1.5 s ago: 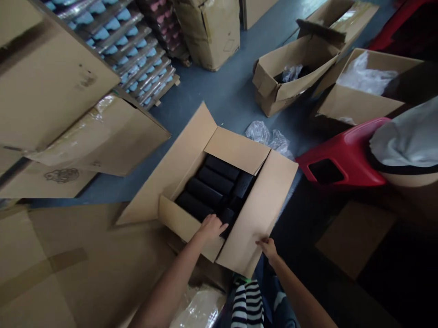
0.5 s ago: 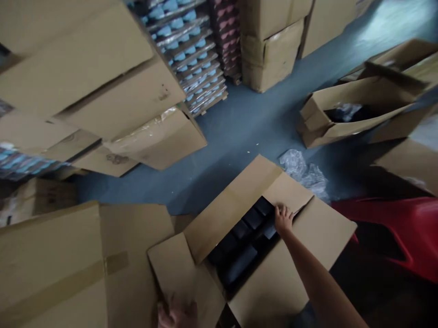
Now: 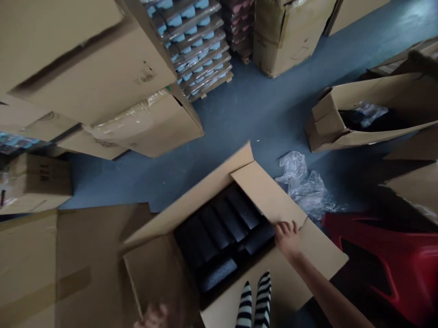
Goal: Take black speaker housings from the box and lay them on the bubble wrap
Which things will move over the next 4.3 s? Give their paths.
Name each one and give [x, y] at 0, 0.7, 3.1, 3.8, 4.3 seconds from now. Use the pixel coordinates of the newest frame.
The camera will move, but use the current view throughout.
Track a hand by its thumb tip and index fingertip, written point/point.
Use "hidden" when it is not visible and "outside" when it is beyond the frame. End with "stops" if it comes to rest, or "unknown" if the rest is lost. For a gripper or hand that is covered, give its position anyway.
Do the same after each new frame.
open cardboard box of black housings: [226, 241] [242, 214] outside outside outside
left hand: [179, 288]/[170, 295] [210, 197]/[208, 189] [310, 296]/[313, 287] [227, 288]/[237, 270] [220, 254]/[220, 244]
right hand: [281, 232]/[274, 225] [289, 202]/[289, 193] outside outside outside

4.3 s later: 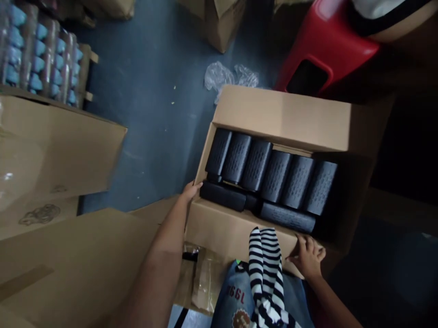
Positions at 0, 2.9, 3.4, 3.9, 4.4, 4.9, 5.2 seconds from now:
open cardboard box of black housings: [267, 182] [300, 129] stops
black speaker housing shell: [287, 217] [293, 221] outside hidden hidden hidden hidden
left hand: [203, 183]/[201, 180] [280, 216]/[275, 211] unknown

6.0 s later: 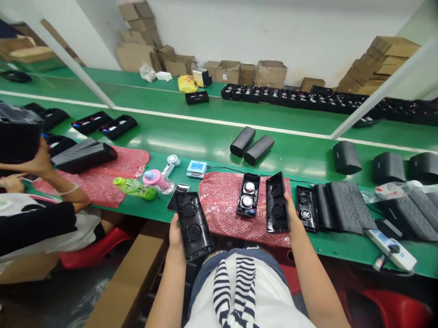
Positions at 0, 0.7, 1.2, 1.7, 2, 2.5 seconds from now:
black speaker housing shell: [276, 203] [258, 194] [247, 193] stops
black speaker housing shell: [194, 226] [188, 231] [184, 237] [204, 200] [210, 200] [211, 201]
left hand: [177, 215]/[201, 209] [172, 220]/[194, 213] [180, 221]/[184, 222] [215, 199]/[205, 187] [216, 197]/[207, 187] [195, 206]/[198, 205]
right hand: [285, 192]/[268, 197] [252, 187]/[258, 182] [238, 188]/[257, 182] stops

